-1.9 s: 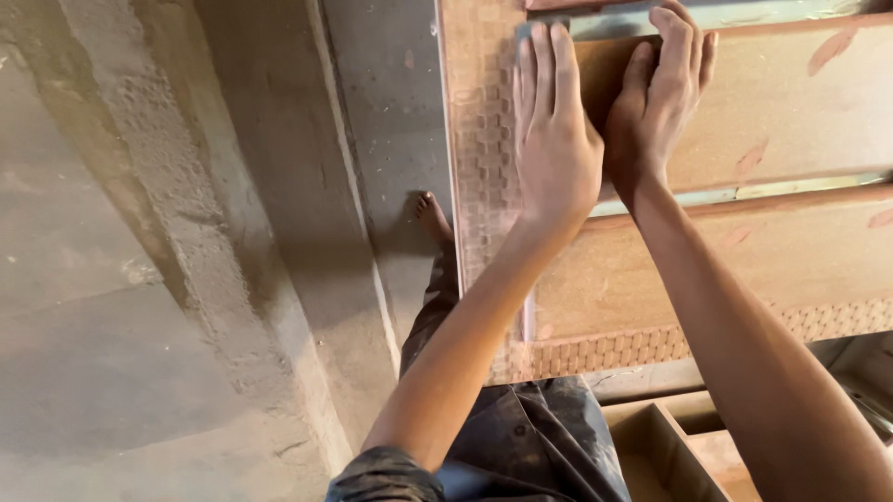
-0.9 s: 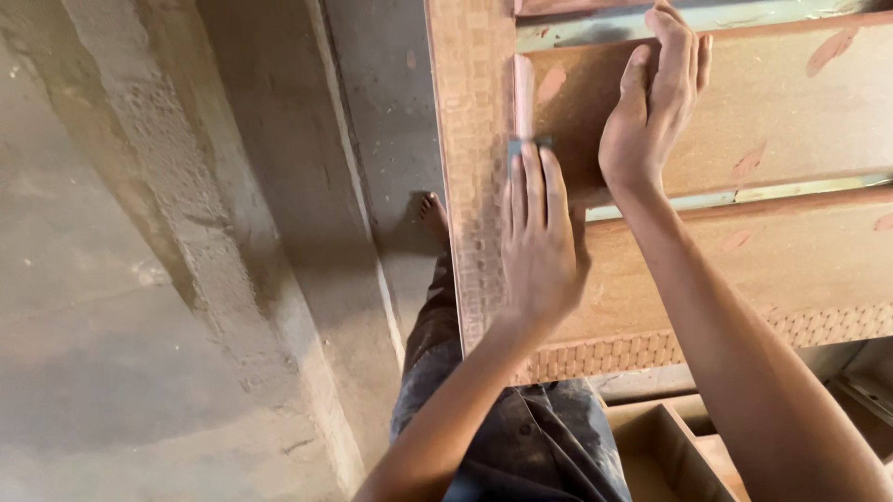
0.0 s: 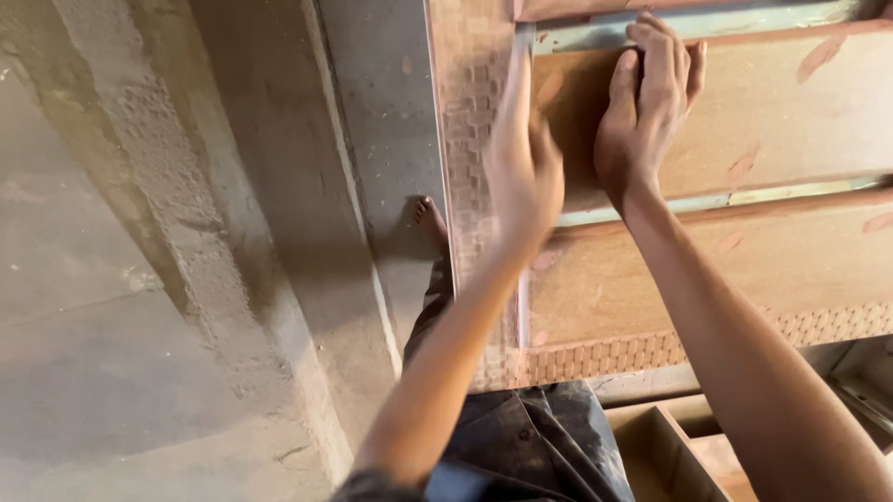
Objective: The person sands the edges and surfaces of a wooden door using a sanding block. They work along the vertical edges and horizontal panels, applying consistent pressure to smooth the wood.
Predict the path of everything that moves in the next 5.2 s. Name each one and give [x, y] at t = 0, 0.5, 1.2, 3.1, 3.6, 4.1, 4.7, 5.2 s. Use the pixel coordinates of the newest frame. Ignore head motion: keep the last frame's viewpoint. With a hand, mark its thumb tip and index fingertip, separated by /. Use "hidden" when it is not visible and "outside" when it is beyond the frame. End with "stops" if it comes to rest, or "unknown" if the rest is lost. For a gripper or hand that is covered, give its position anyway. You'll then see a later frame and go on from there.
small blue-grey sanding block: [523, 45] [528, 31] [527, 58] [514, 228] [506, 237] [509, 169] [525, 135] outside
left hand: [529, 144]/[521, 90] [536, 132]/[531, 74] [535, 125]/[528, 52] [514, 282]/[509, 242] [509, 292]/[512, 251] [566, 181]/[528, 123] [536, 200]/[529, 136] outside
right hand: [630, 51]/[625, 32] [613, 52]/[617, 39] [605, 60]/[612, 52] unknown

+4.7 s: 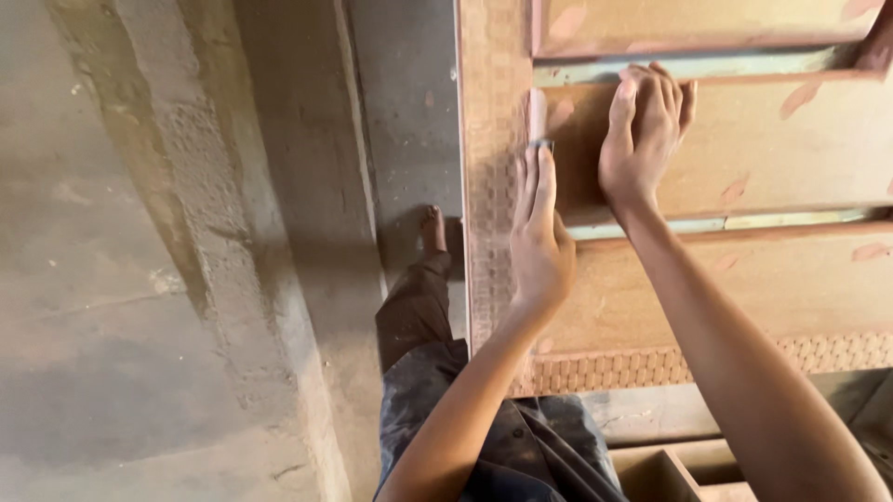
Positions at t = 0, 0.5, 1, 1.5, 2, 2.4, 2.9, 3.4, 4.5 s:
small blue-grey sanding block: [541, 153] outside outside outside outside outside outside outside outside
left hand: [549, 212]/[544, 154] outside outside outside outside outside outside outside outside
right hand: [628, 89]/[622, 75] outside outside outside outside outside outside outside outside

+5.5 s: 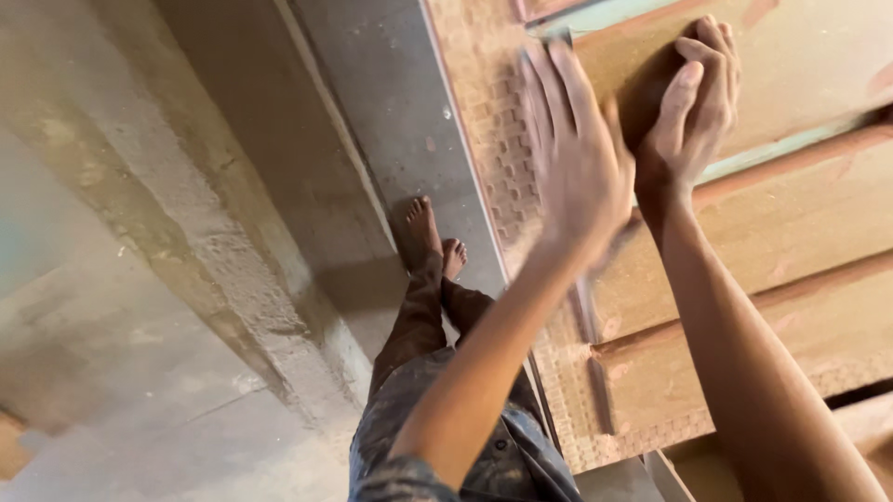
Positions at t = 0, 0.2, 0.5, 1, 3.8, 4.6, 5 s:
small blue-grey sanding block: [550, 56] [554, 121] [543, 87] [568, 183] [548, 97] [560, 76] [534, 46]
left hand: [616, 131]/[561, 80] [587, 181]/[562, 118] [558, 128]/[557, 64] [579, 215]/[576, 143] [631, 147]/[574, 101] [579, 135]/[559, 63] [555, 97]/[543, 30]

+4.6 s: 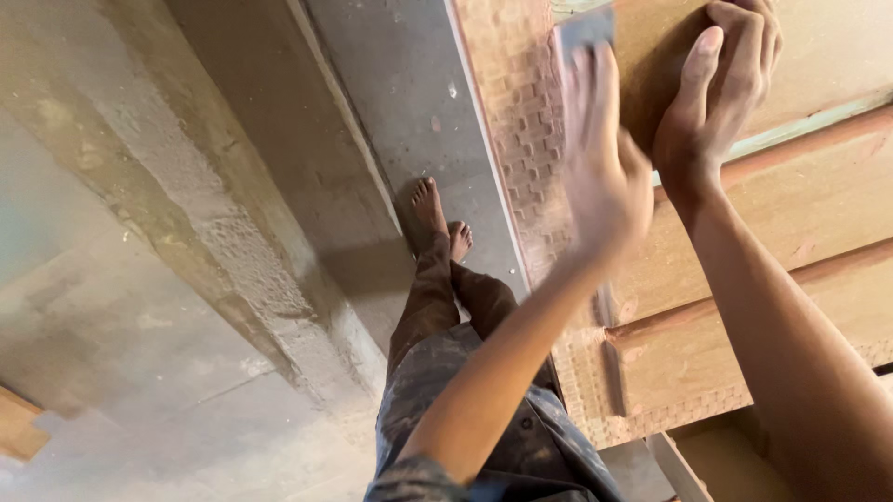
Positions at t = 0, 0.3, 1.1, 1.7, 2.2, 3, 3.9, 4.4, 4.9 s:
small blue-grey sanding block: [586, 42] [559, 9] outside outside outside outside hidden hidden hidden
left hand: [603, 108]/[587, 27] [579, 66]/outside outside outside outside outside outside outside outside
right hand: [710, 28]/[707, 6] [698, 41]/[699, 20] outside outside outside outside outside outside outside

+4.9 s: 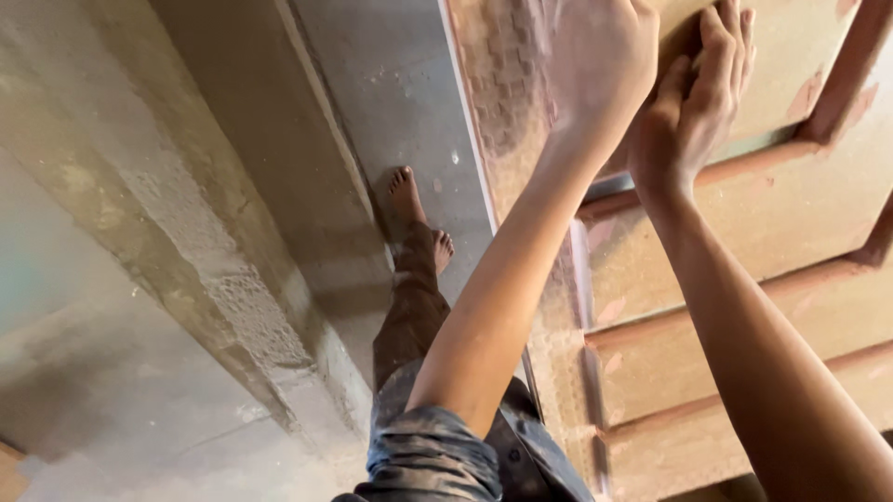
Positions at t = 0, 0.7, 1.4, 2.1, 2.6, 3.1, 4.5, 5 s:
small blue-grey sanding block: hidden [569, 90] [545, 1] outside outside hidden hidden [573, 51]
left hand: [634, 28]/outside [646, 117]/[591, 57] [646, 81]/[581, 19] [649, 112]/[583, 55] [584, 62]/[571, 17] [582, 17]/[598, 13] outside [586, 137]/[568, 68]
right hand: [691, 69]/[707, 11] [694, 67]/[712, 20] [690, 57]/[712, 9] [670, 43]/outside [672, 47]/outside [676, 55]/[705, 6] [674, 53]/[707, 5] [676, 48]/[705, 5]

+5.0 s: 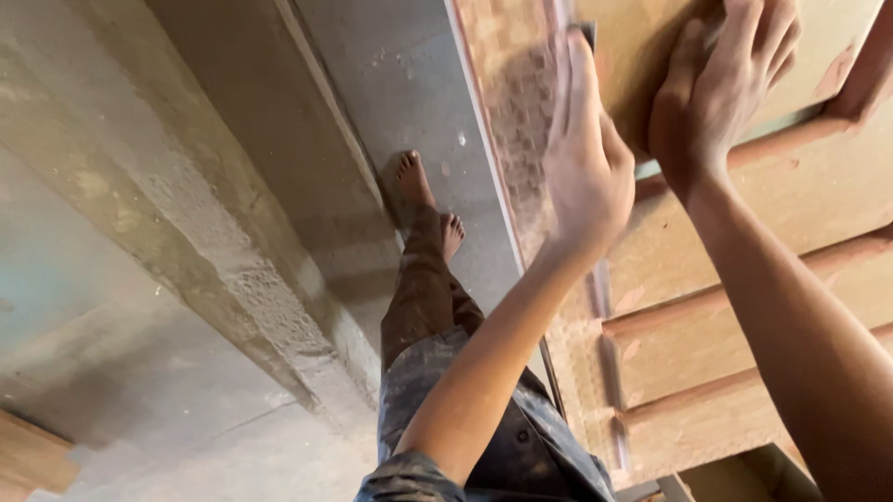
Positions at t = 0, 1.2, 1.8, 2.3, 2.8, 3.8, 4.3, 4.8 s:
small blue-grey sanding block: [582, 45] [452, 6] [460, 69] outside [536, 1] [468, 22] [415, 41] outside
left hand: [597, 133]/[576, 63] [423, 28]/outside [433, 55]/outside outside outside/[467, 8] outside outside outside
right hand: [690, 32]/outside [689, 27]/outside [690, 27]/outside outside outside outside outside outside

